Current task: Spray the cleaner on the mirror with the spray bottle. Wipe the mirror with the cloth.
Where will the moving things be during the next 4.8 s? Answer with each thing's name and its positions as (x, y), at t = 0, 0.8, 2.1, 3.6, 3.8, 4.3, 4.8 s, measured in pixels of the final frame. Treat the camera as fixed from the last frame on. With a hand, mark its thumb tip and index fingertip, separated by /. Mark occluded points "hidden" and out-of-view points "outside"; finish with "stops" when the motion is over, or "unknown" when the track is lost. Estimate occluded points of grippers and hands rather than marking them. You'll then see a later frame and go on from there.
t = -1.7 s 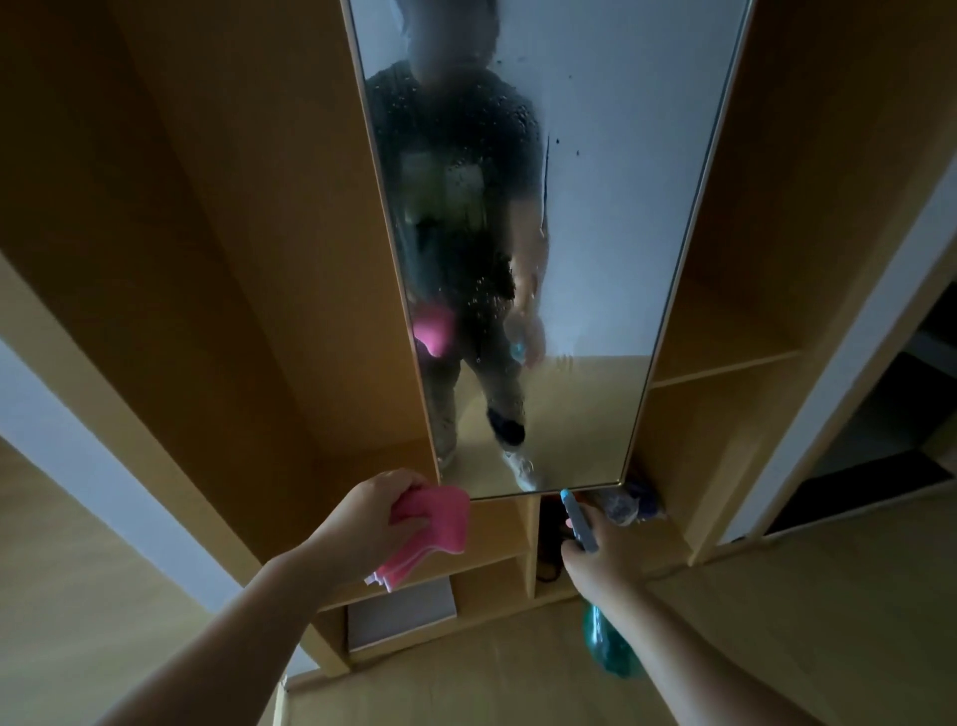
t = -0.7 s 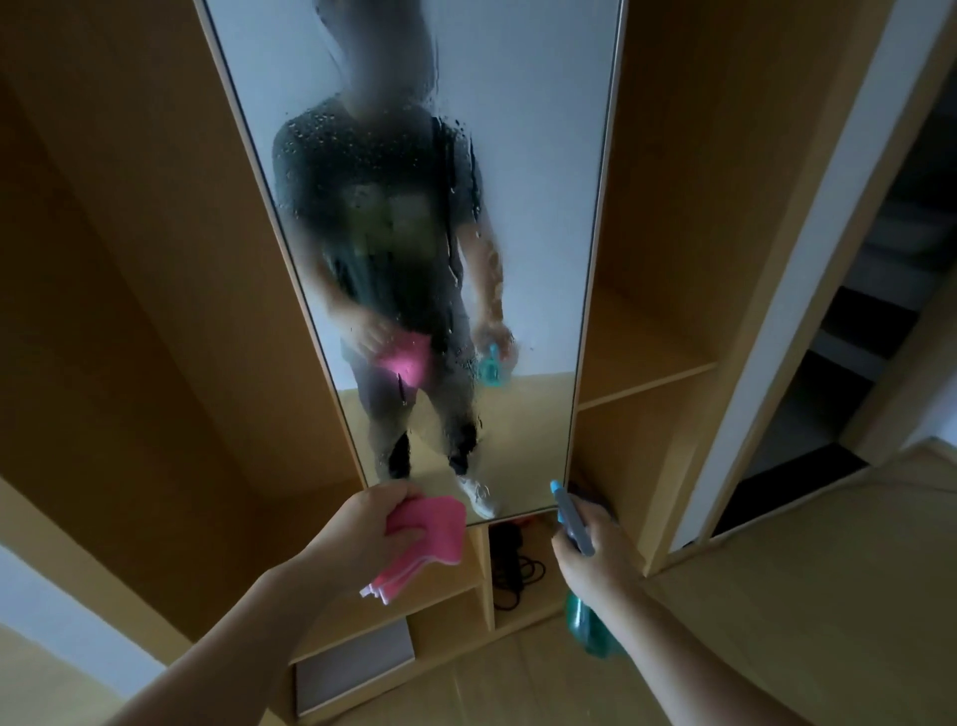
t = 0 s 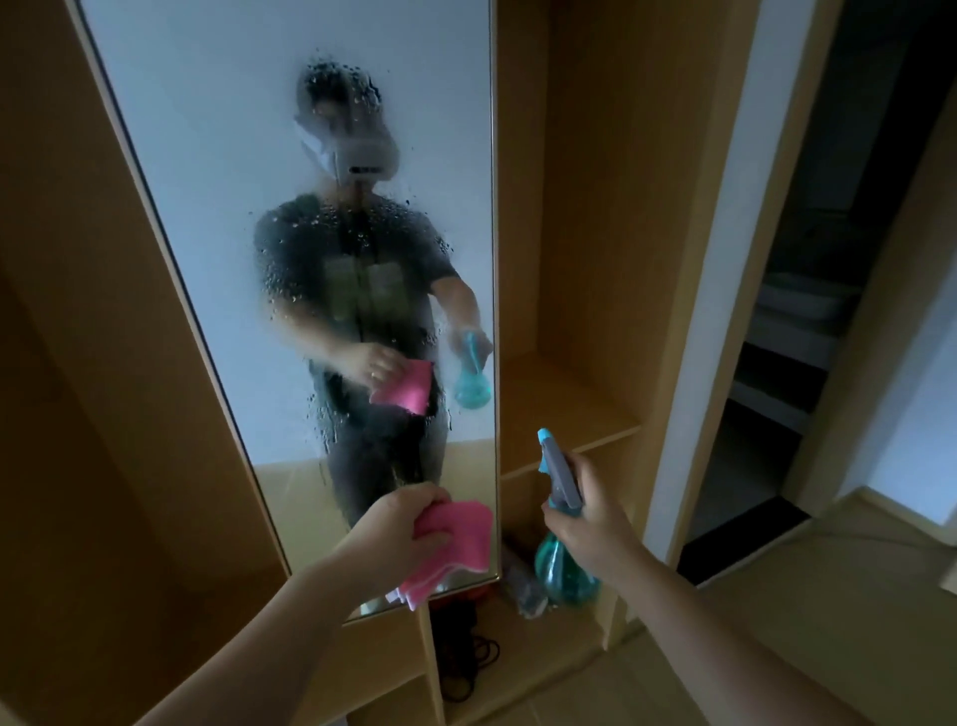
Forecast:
green spray bottle: (565, 539) (613, 441) (578, 383) hidden hidden (589, 281) (589, 281)
pink cleaning cloth: (450, 545) (536, 507) (571, 450) (585, 382) (547, 389) (487, 312) (451, 204)
left hand: (447, 533)/(455, 514) (532, 494)/(543, 475) (564, 438)/(556, 427) (579, 372)/(581, 357) (515, 351)/(498, 318) (431, 282)/(445, 281) (388, 177)/(401, 162)
right hand: (538, 509)/(546, 458) (612, 428)/(616, 398) (563, 386)/(560, 372) (578, 363)/(575, 352) (531, 357)/(523, 350) (488, 279)/(481, 252) (499, 149)/(488, 152)

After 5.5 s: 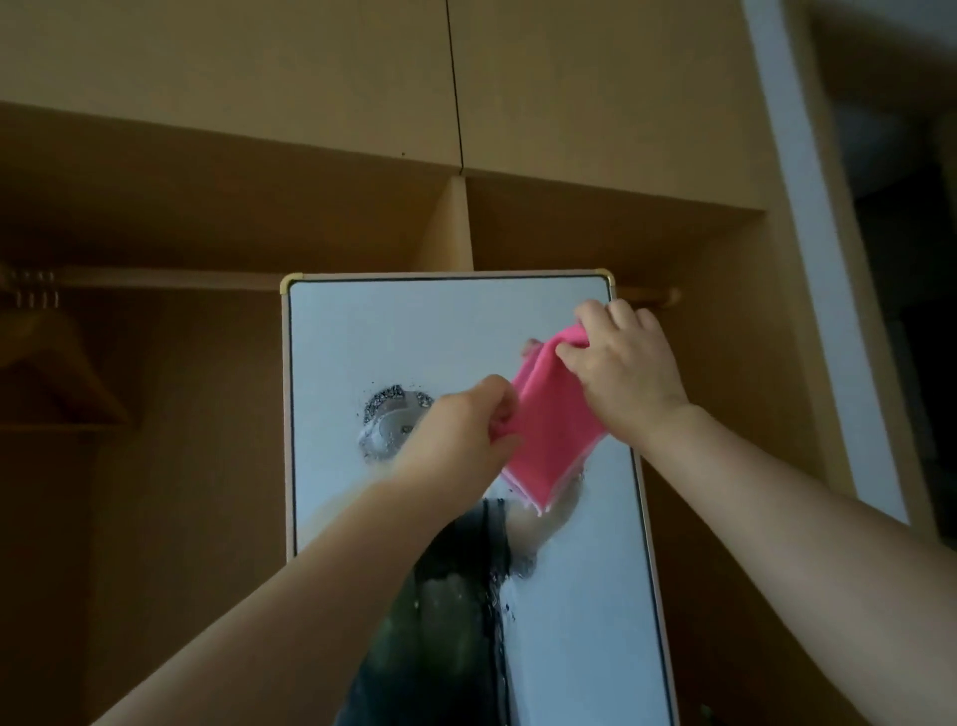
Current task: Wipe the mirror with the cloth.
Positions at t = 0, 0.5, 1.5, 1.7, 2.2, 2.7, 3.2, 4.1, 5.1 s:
pink cleaning cloth: (550, 419) (561, 429) (562, 376) (559, 354) (550, 363) (559, 488) (556, 498) (508, 372) (502, 428)
left hand: (508, 438)/(513, 421) (524, 453)/(513, 446) (293, 411)/(306, 405) (294, 412)/(316, 434) (296, 416)/(319, 432) (296, 415)/(324, 432) (296, 415)/(328, 421) (297, 417)/(323, 436) (296, 417)/(322, 436)
right hand: (585, 347)/(579, 352) (559, 387)/(565, 363) (532, 366)/(541, 318) (526, 340)/(538, 297) (518, 355)/(525, 316) (526, 488)/(529, 436) (519, 496)/(524, 440) (474, 365)/(476, 316) (471, 428)/(468, 380)

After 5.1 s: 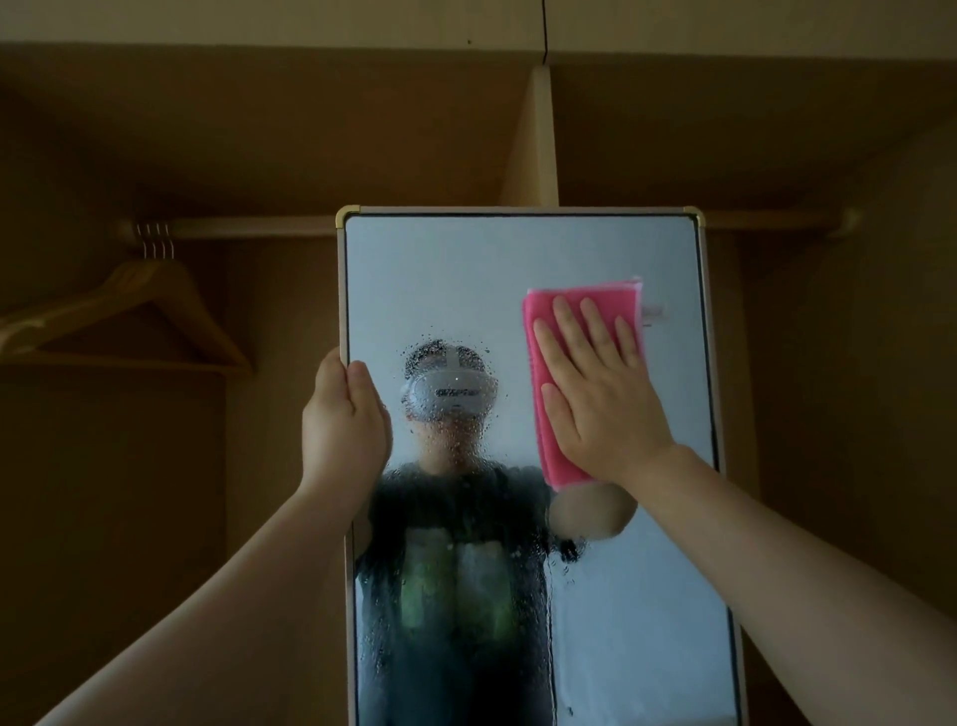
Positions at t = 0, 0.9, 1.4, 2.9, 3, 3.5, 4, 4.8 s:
pink cleaning cloth: (586, 383) (568, 541) (536, 468) (477, 477) (472, 504) (466, 504) (440, 349) (412, 351)
left hand: (348, 359)/(374, 381) (334, 418)/(365, 468) (334, 419)/(367, 466) (340, 427)/(363, 472) (341, 428)/(364, 472) (341, 433)/(357, 479) (339, 436)/(351, 484) (344, 511)/(377, 512)
right hand: (547, 380)/(546, 323) (526, 542)/(517, 474) (495, 469)/(479, 409) (423, 475)/(421, 405) (418, 505)/(416, 432) (419, 503)/(404, 435) (388, 338)/(381, 279) (349, 347)/(353, 280)

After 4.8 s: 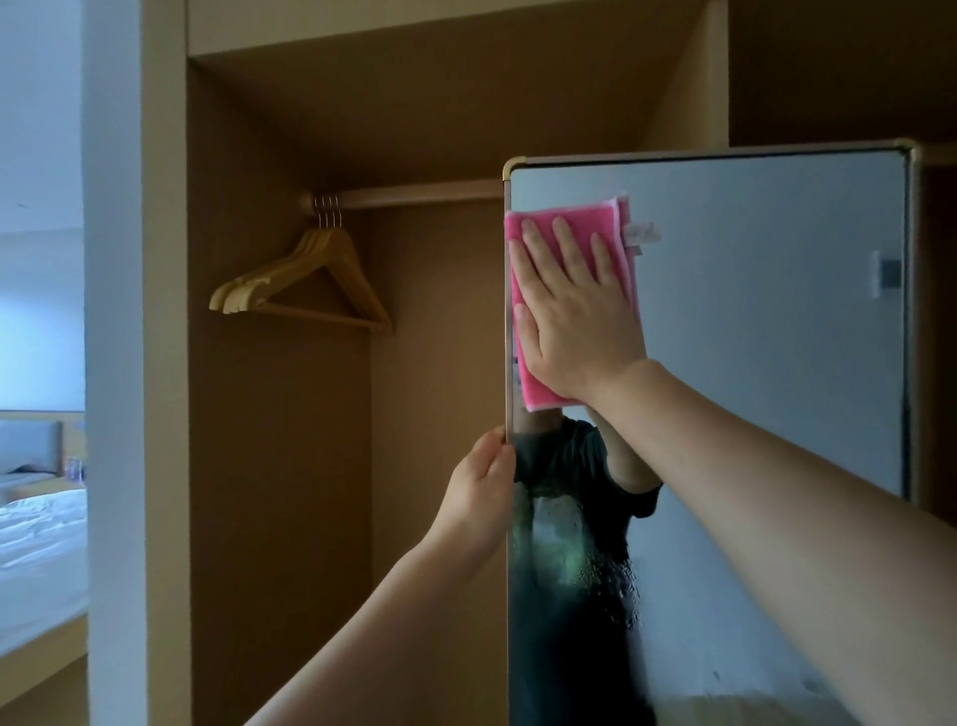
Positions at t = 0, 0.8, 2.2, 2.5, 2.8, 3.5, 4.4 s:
pink cleaning cloth: (573, 304) (572, 502) (604, 570) (570, 616) (579, 672) (602, 649) (706, 570)
left hand: (509, 445)/(540, 448) (522, 586)/(536, 515) (523, 632)/(533, 576) (511, 653)/(534, 576) (493, 676)/(533, 585) (510, 587)/(535, 598) (504, 588)/(535, 606)
right hand: (518, 300)/(520, 238) (516, 498)/(522, 430) (546, 559)/(553, 496) (509, 614)/(524, 544) (528, 681)/(527, 609) (557, 653)/(551, 582) (649, 563)/(657, 493)

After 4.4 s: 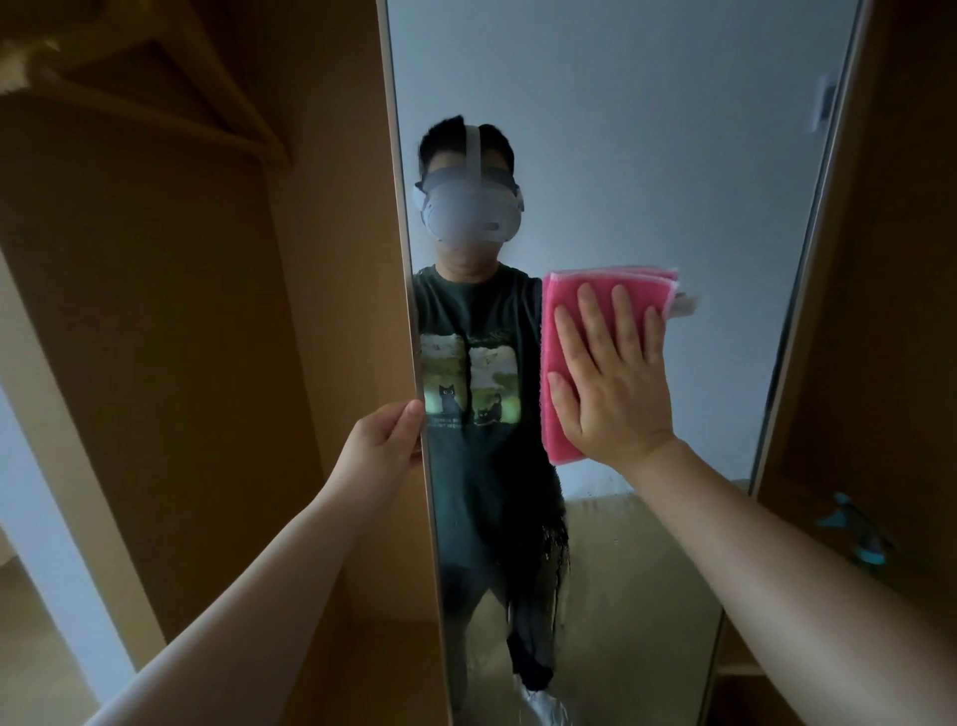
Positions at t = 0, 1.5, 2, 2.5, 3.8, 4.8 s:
pink cleaning cloth: (606, 364) (682, 368) (692, 376) (690, 509) (693, 519) (690, 527)
left hand: (415, 401)/(448, 415) (413, 403)/(444, 427) (413, 404)/(444, 421) (412, 404)/(443, 423) (428, 530)/(458, 543) (434, 606)/(457, 630)
right hand: (554, 365)/(565, 296) (640, 346)/(682, 289) (651, 358)/(695, 302) (668, 491)/(717, 454) (656, 515)/(703, 469) (646, 520)/(690, 470)

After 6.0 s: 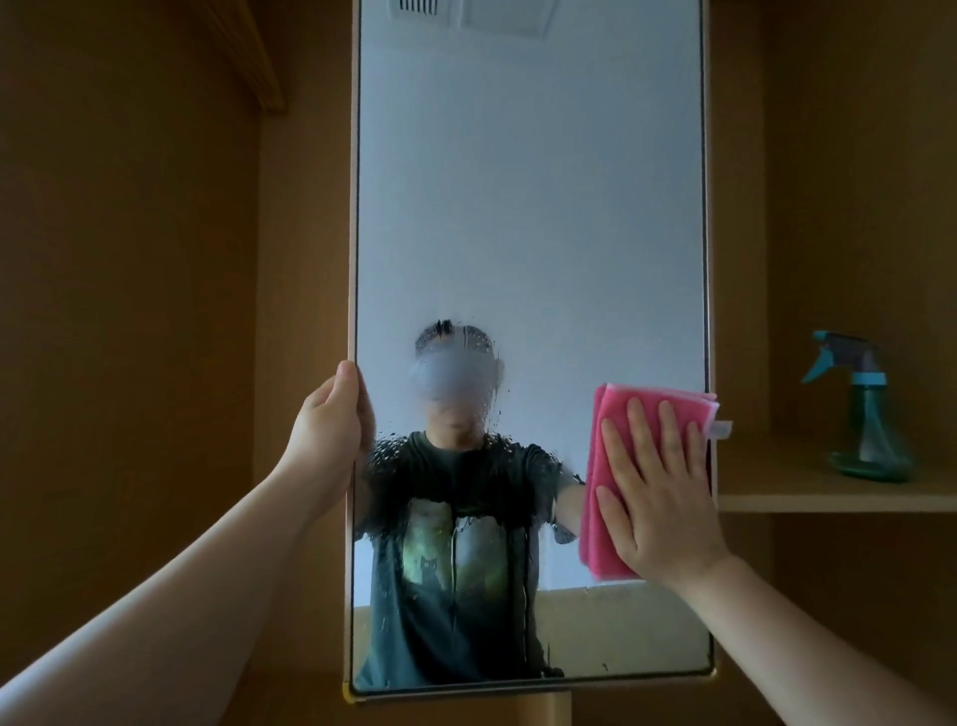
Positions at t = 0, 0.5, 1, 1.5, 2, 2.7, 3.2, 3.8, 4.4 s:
pink cleaning cloth: (646, 482) (621, 367) (588, 336) (538, 486) (530, 507) (491, 331) (464, 344) (440, 525) (435, 425)
left hand: (344, 361)/(370, 414) (343, 367)/(367, 421) (343, 367)/(366, 417) (340, 362)/(364, 410) (339, 371)/(352, 415) (336, 371)/(362, 411) (342, 372)/(364, 413) (342, 376)/(379, 410) (343, 408)/(384, 424)
right hand: (599, 478)/(606, 414) (582, 357)/(584, 289) (546, 328)/(541, 269) (479, 506)/(453, 443) (475, 519)/(444, 463) (447, 315)/(443, 258) (415, 337)/(405, 272) (389, 529)/(370, 454) (379, 406)/(375, 343)

